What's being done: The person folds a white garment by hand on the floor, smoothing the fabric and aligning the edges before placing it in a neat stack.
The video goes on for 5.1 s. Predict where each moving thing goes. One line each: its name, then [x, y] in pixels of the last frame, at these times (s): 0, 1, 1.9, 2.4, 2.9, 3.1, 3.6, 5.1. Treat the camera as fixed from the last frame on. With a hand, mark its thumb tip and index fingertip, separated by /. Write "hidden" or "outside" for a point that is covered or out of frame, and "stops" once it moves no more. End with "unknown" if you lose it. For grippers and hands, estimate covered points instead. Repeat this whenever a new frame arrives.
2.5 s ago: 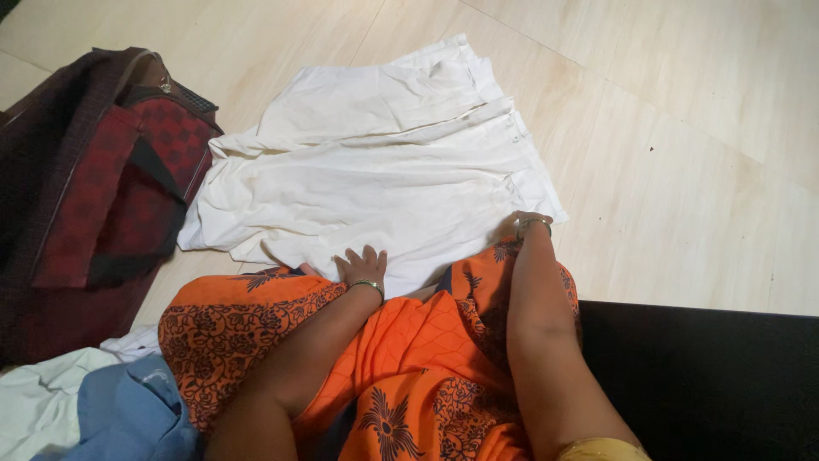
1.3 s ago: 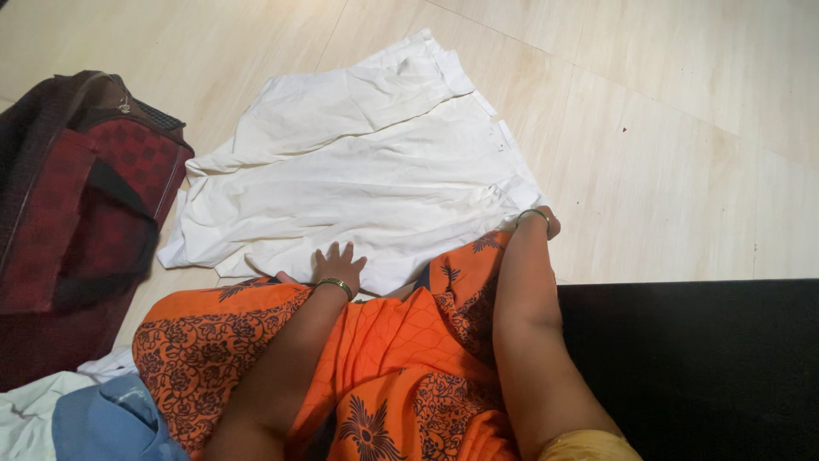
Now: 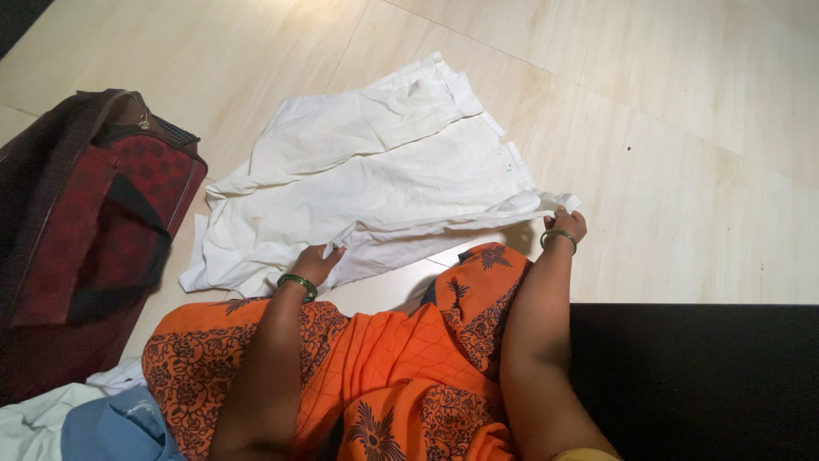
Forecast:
white shirt: [371, 182] [367, 189] [358, 192] [359, 188] [359, 188] [359, 188] [374, 206] [386, 206]
left hand: [346, 252]/[340, 254] [341, 254]/[333, 254] [371, 265]/[358, 234] [364, 283]/[359, 247] [365, 286]/[359, 249] [365, 284]/[359, 247] [357, 292]/[372, 254] unknown
right hand: [561, 205]/[568, 207] [551, 185]/[555, 187] [468, 179]/[482, 168] [471, 182]/[488, 167] [417, 212]/[428, 190] [452, 193]/[466, 175] [493, 236]/[520, 216] [430, 230]/[435, 206]

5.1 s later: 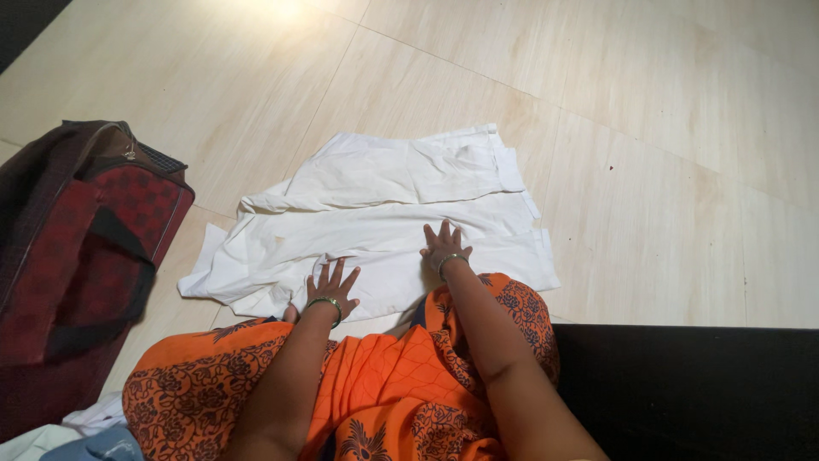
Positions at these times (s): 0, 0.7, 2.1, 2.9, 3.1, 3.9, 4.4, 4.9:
white shirt: [377, 228] [377, 228] [385, 232] [382, 234] [382, 237] [359, 246] [360, 243] [368, 249]
right hand: [421, 251]/[425, 226] [417, 234]/[422, 211] [408, 236]/[416, 211] [426, 223]/[431, 206] [416, 242]/[422, 216] [391, 272]/[394, 257] [404, 200]/[382, 167] [428, 189]/[417, 178]

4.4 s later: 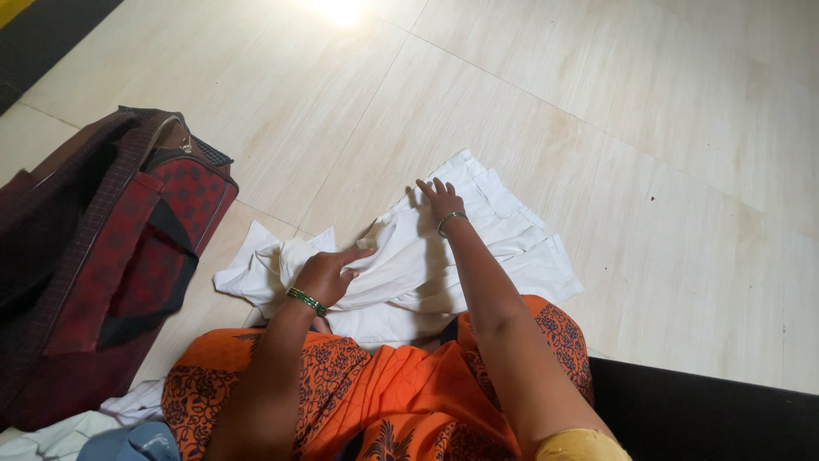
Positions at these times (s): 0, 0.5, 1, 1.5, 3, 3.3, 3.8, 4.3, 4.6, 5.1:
white shirt: [403, 260] [403, 264] [401, 267] [396, 253] [404, 265] [401, 264] [396, 265] [397, 264] [400, 262] [383, 245]
left hand: [357, 275]/[371, 251] [349, 268]/[363, 243] [346, 260]/[356, 230] [343, 237]/[345, 218] [364, 257]/[375, 257] [352, 252]/[363, 245] [354, 273]/[359, 268] [362, 280]/[372, 264] [394, 318]/[403, 270] [362, 282]/[370, 238]
right hand: [440, 217]/[421, 181] [464, 207]/[453, 195] [472, 216]/[467, 197] [495, 184]/[505, 171] [537, 226]/[543, 232] [570, 216]/[565, 219] [565, 237]/[557, 240] [538, 224]/[547, 220] [518, 241]/[534, 227] [517, 260]/[528, 254]

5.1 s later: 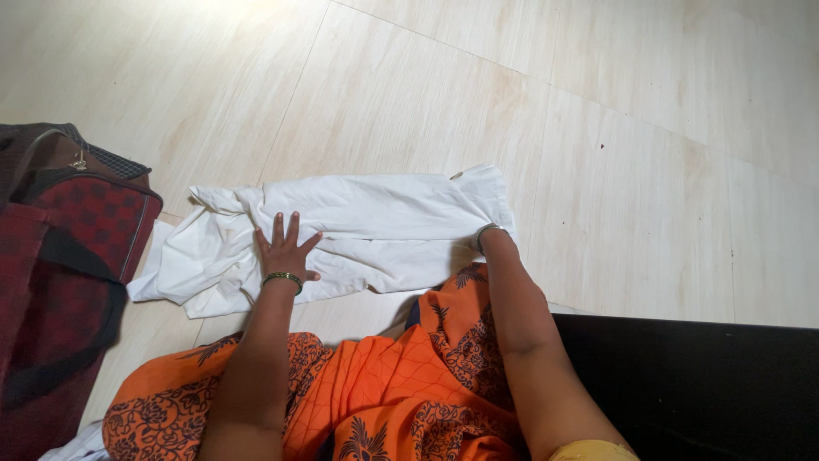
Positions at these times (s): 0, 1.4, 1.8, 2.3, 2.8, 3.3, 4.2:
left hand: [317, 279]/[319, 234] [345, 288]/[344, 245] stops
right hand: [472, 233]/[482, 225] [508, 179]/[508, 187] [534, 175]/[527, 180] [499, 204]/[514, 188] [483, 195]/[501, 177] [493, 205]/[510, 189] [447, 210]/[453, 189]

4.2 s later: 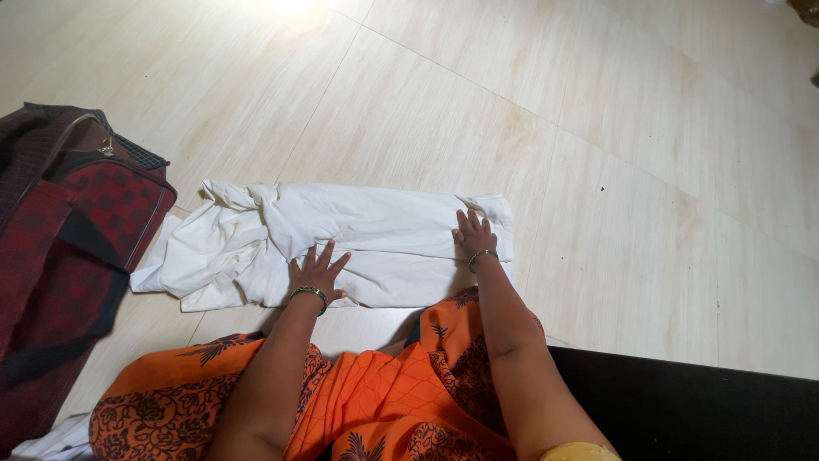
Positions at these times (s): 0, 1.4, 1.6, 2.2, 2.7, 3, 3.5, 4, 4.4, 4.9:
white shirt: [333, 246] [332, 245] [333, 243] [308, 243] [307, 243] [306, 244] [311, 243] [315, 251] [304, 255] [300, 252]
left hand: [343, 296]/[348, 253] [365, 311]/[362, 288] [353, 297]/[348, 279] [353, 299]/[349, 281] [355, 298]/[351, 281] [355, 299]/[353, 283] [354, 298]/[352, 282] [361, 279]/[357, 269] [350, 277]/[345, 275] [349, 286]/[333, 275]
right hand: [452, 229]/[460, 209] [486, 241]/[502, 232] [480, 231]/[483, 223] [398, 250]/[393, 231] [384, 238]/[385, 226] [421, 230]/[432, 224] [434, 240]/[445, 236] [424, 233]/[429, 218] [363, 255]/[365, 241] [349, 254]/[353, 229]

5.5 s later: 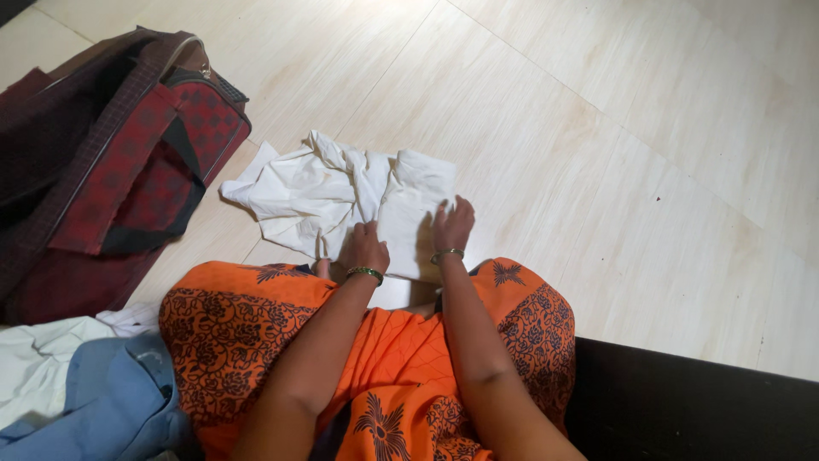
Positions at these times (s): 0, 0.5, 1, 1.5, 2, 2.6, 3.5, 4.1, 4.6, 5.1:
white shirt: [352, 207] [374, 218] [381, 222] [378, 213] [370, 215] [398, 222] [406, 220] [405, 221] [401, 218] [409, 220]
left hand: [385, 246]/[375, 225] [412, 274]/[407, 240] [380, 214]/[387, 210] [360, 225]/[352, 208] [342, 228]/[315, 209] [348, 229]/[328, 213] [360, 224]/[341, 222] [352, 226]/[338, 216] [340, 219]/[316, 214] [350, 228]/[346, 223]
right hand: [437, 209]/[456, 199] [455, 229]/[459, 222] [407, 224]/[422, 201] [404, 225]/[409, 207] [363, 236]/[368, 208] [410, 230]/[413, 205] [372, 266]/[391, 225] [400, 256]/[404, 219] [428, 238]/[425, 216] [418, 251]/[413, 228]

